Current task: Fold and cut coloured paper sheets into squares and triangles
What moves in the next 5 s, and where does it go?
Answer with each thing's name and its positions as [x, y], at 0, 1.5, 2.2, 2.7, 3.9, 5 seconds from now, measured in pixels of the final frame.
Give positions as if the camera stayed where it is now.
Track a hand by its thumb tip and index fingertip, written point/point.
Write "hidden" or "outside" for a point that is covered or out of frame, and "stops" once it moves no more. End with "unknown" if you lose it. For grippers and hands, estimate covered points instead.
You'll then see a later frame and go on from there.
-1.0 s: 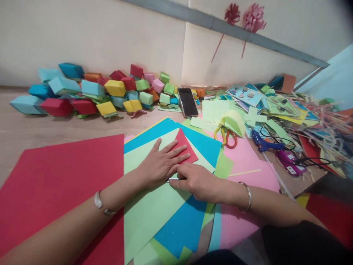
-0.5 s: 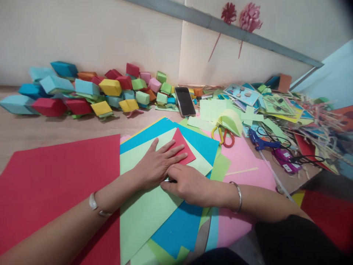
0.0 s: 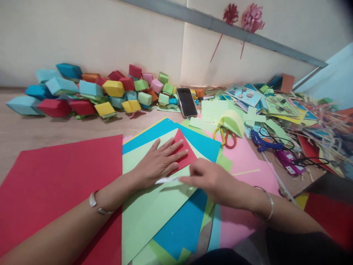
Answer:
red folded paper square: [183, 150] [208, 132] [192, 144] [182, 139] [177, 148] [159, 125]
red paper strip: hidden [180, 157] [122, 126] stops
silver craft knife: [172, 180] [228, 133] [213, 144] [214, 163] [228, 159] [224, 132]
left hand: [179, 163]/[188, 152] [175, 160]/[177, 141] [177, 154]/[175, 144] [165, 138]/[163, 134] [171, 147]/[161, 135] [132, 124]/[134, 108]
right hand: [187, 179]/[182, 180] [221, 133]/[222, 131] [204, 146]/[206, 142] [200, 152]/[201, 148] [196, 155]/[198, 140] [238, 133]/[226, 130]

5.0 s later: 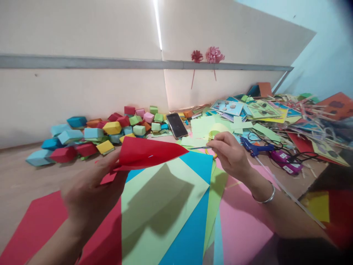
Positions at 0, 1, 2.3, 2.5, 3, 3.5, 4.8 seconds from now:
red folded paper square: [146, 154] hidden [150, 186] [151, 187] [151, 186] [159, 191] [159, 190]
silver craft knife: [203, 148] [195, 169] [189, 178] [189, 178] [185, 186] [180, 195] hidden
right hand: [214, 146]/[205, 146] [205, 165]/[195, 170] [194, 174]/[189, 178] [194, 177]/[191, 182] [191, 189]/[190, 190] [188, 193]/[184, 196] unknown

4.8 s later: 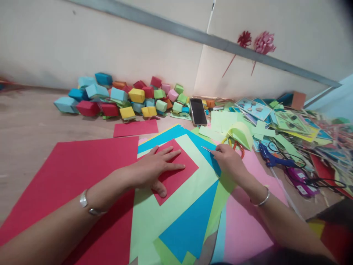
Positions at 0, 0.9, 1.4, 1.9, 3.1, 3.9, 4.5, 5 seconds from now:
red folded paper square: [172, 169] [164, 156] hidden hidden [107, 143] stops
blue paper sheet: [194, 216] [194, 216] [194, 216] [194, 216] [196, 203] [198, 206] [223, 156] [190, 169]
left hand: [164, 195]/[184, 167] [181, 185]/[180, 171] unknown

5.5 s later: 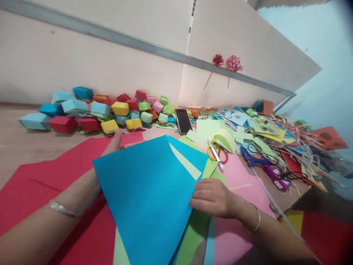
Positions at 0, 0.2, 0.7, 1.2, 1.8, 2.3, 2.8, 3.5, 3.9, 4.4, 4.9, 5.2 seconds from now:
blue paper sheet: [149, 193] [152, 198] [161, 212] [165, 206] [163, 194] [167, 189] [170, 189] [170, 188] [164, 183] [163, 186] [163, 186] [165, 188]
right hand: [190, 204]/[190, 207] [199, 196]/[193, 202] [179, 175]/[184, 175] [182, 170]/[180, 168] [192, 160]/[191, 162] [194, 159]/[193, 161] [193, 158]/[193, 161] [192, 158]/[194, 162] [188, 157]/[190, 160] stops

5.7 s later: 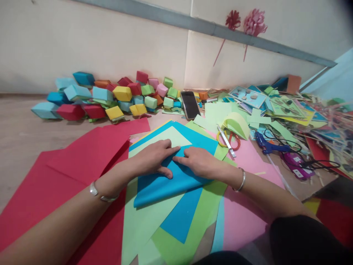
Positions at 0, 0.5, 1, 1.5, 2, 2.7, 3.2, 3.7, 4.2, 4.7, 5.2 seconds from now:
blue paper sheet: [172, 179] [173, 177] [175, 177] [175, 177] [175, 176] [175, 179] [174, 178] [185, 161] [184, 151] [189, 153] [185, 157]
left hand: [174, 178]/[180, 149] [174, 177]/[180, 148] [173, 177]/[180, 148] [174, 176]/[180, 148] [173, 172]/[180, 147] [172, 177]/[180, 148] [174, 175]/[179, 148] [175, 154]/[174, 142] [166, 138]/[166, 138] [164, 164]/[164, 169] [164, 177]/[160, 182]
right hand: [183, 164]/[174, 160] [186, 196]/[179, 191] [212, 200]/[197, 185] [186, 230]/[183, 192] [159, 245]/[152, 205] [198, 217]/[191, 191] [204, 185]/[198, 181] [210, 161]/[210, 164] [201, 157]/[194, 160] [206, 154]/[207, 158] [203, 156]/[208, 161]

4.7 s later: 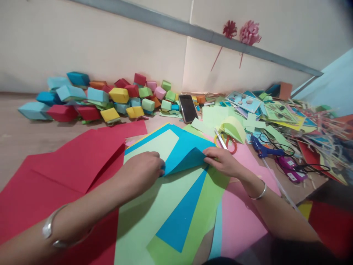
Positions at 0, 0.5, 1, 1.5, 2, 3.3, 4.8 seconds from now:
blue paper sheet: [186, 157] [182, 161] [182, 158] [182, 159] [184, 160] [189, 156] [195, 155]
left hand: [160, 169]/[160, 173] [160, 182]/[156, 188] [157, 175]/[155, 182] [160, 171]/[156, 180] [160, 173]/[157, 180] [170, 178]/[182, 173] [188, 192]/[181, 187]
right hand: [203, 158]/[204, 162] [200, 160]/[205, 165] [199, 154]/[205, 162] [198, 153]/[203, 161] [199, 155]/[203, 163] [197, 154]/[199, 157] [214, 172]/[213, 180]

